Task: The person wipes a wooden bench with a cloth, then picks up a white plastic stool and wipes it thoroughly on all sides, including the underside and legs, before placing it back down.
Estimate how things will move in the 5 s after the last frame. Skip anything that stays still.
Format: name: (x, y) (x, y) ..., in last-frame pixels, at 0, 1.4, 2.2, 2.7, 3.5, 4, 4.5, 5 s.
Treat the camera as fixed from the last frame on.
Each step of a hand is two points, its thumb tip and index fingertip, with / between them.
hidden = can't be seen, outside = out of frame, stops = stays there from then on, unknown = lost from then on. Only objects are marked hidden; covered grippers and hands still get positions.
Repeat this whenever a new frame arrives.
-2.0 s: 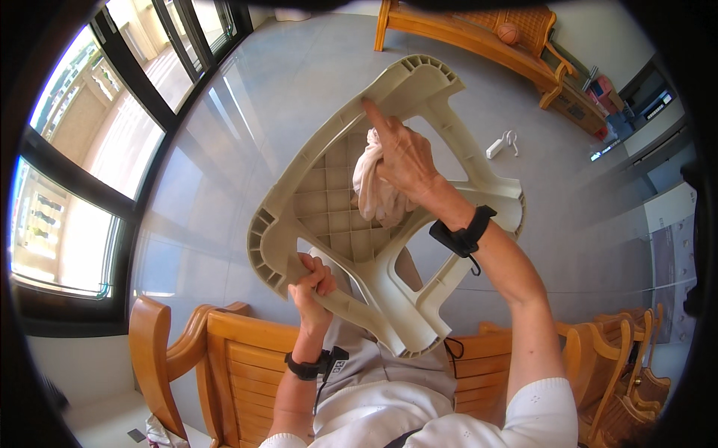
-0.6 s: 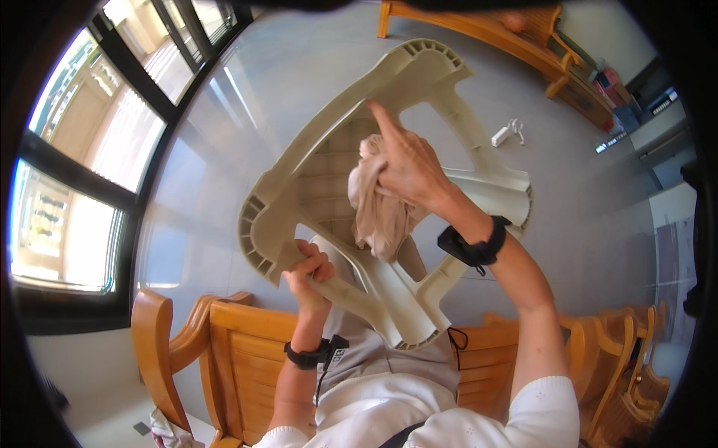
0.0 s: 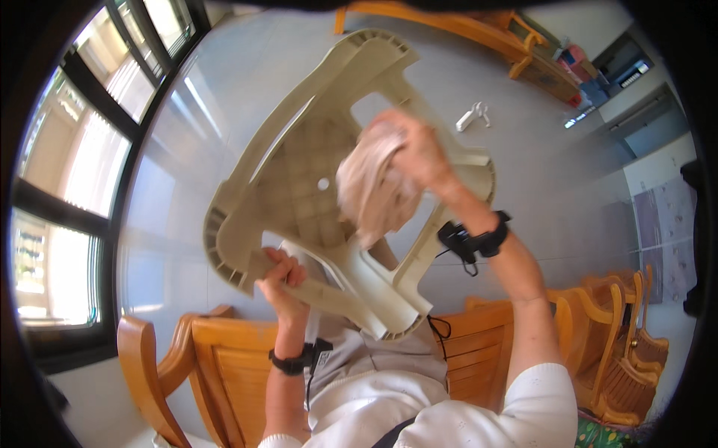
off-white plastic stool: (337, 190) (340, 197) (346, 199) (356, 208) (357, 203) (349, 203) (364, 197) (374, 200)
pale pink cloth: (374, 185) (353, 223) (360, 216) (382, 275) (377, 233) (433, 214) (357, 196) (377, 209)
left hand: (283, 263)/(272, 259) (285, 271)/(281, 268) (300, 272)/(289, 269) (313, 288)/(302, 284) (309, 282)/(301, 279) (312, 274)/(302, 269) (313, 273)/(302, 267) (313, 269)/(308, 264)
right hand: (377, 150)/(372, 129) (355, 228)/(348, 227) (358, 241)/(351, 232) (404, 291)/(389, 308) (388, 207)/(385, 203) (453, 200)/(441, 182) (361, 185)/(345, 178) (392, 199)/(386, 192)

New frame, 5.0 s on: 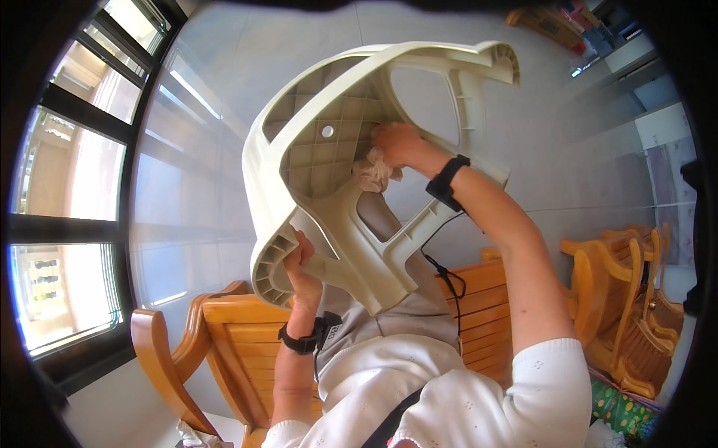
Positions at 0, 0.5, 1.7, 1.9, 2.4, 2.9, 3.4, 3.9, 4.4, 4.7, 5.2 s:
off-white plastic stool: (359, 162) (357, 166) (377, 166) (375, 166) (360, 163) (379, 165) (375, 159) (342, 152) (334, 151) (337, 150) (351, 162)
pale pink cloth: (375, 168) (427, 177) (416, 195) (446, 219) (400, 126) (437, 156) (487, 231) (506, 184) (514, 155) (497, 116) (453, 164)
left hand: (301, 245)/(296, 240) (302, 243)/(302, 229) (302, 235)/(304, 246) (306, 233)/(307, 244) (311, 244)/(307, 236) (317, 235)/(308, 220) (319, 223)/(310, 219) (275, 227)/(268, 220) (266, 232)/(261, 231) (272, 232)/(264, 228) (285, 226)/(282, 224)
right hand: (389, 156)/(382, 149) (439, 166)/(422, 147) (431, 194)/(427, 184) (462, 220)/(462, 210) (405, 132)/(394, 117) (411, 172)/(414, 168) (491, 261)/(488, 256) (521, 196)/(512, 193) (562, 146)/(529, 128) (497, 108)/(492, 105) (447, 151)/(458, 149)

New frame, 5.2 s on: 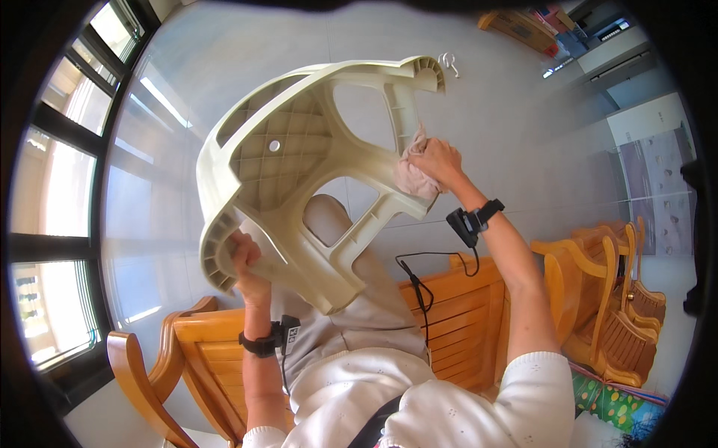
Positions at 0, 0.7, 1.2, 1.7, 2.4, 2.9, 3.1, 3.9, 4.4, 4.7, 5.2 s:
off-white plastic stool: (309, 174) (309, 174) (274, 176) (231, 188) (231, 184) (213, 190) (213, 190) (218, 182) (225, 178) (216, 185) (217, 187)
pale pink cloth: (416, 170) (486, 191) (351, 194) (351, 169) (332, 131) (312, 155) (310, 171) (238, 168) (252, 172) (296, 157) (283, 164)
left hand: (244, 242)/(242, 240) (245, 244)/(242, 236) (206, 260)/(204, 239) (218, 264)/(213, 245) (214, 259)/(213, 242) (242, 291)/(227, 260) (267, 228)/(266, 215) (240, 236)/(240, 231) (260, 233)/(258, 225) (263, 233)/(262, 224) (261, 235)/(262, 230)
right hand: (410, 157)/(422, 155) (493, 180)/(483, 174) (410, 153)/(387, 157) (349, 166)/(333, 131) (319, 145)/(290, 133) (288, 166)/(274, 157) (292, 172)/(282, 151) (225, 193)/(217, 169) (242, 186)/(234, 169) (276, 141)/(272, 125) (267, 168)/(260, 147)

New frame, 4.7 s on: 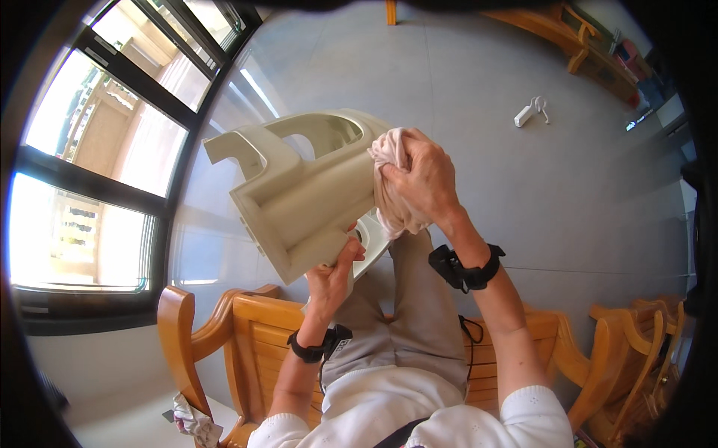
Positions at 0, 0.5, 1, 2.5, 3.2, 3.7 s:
pale pink cloth: (395, 181) (383, 185) (373, 192) (364, 194) (406, 172) (380, 178)
left hand: (350, 241)/(351, 233) (348, 242)/(350, 237) (354, 247)/(355, 242) (351, 245)/(351, 238) (354, 241)/(353, 230) (336, 244)/(335, 231)
right hand: (380, 163)/(377, 148) (368, 185)/(365, 165) (361, 191)/(360, 172) (355, 220)/(351, 197) (397, 186)/(398, 173) (381, 183)/(382, 175)

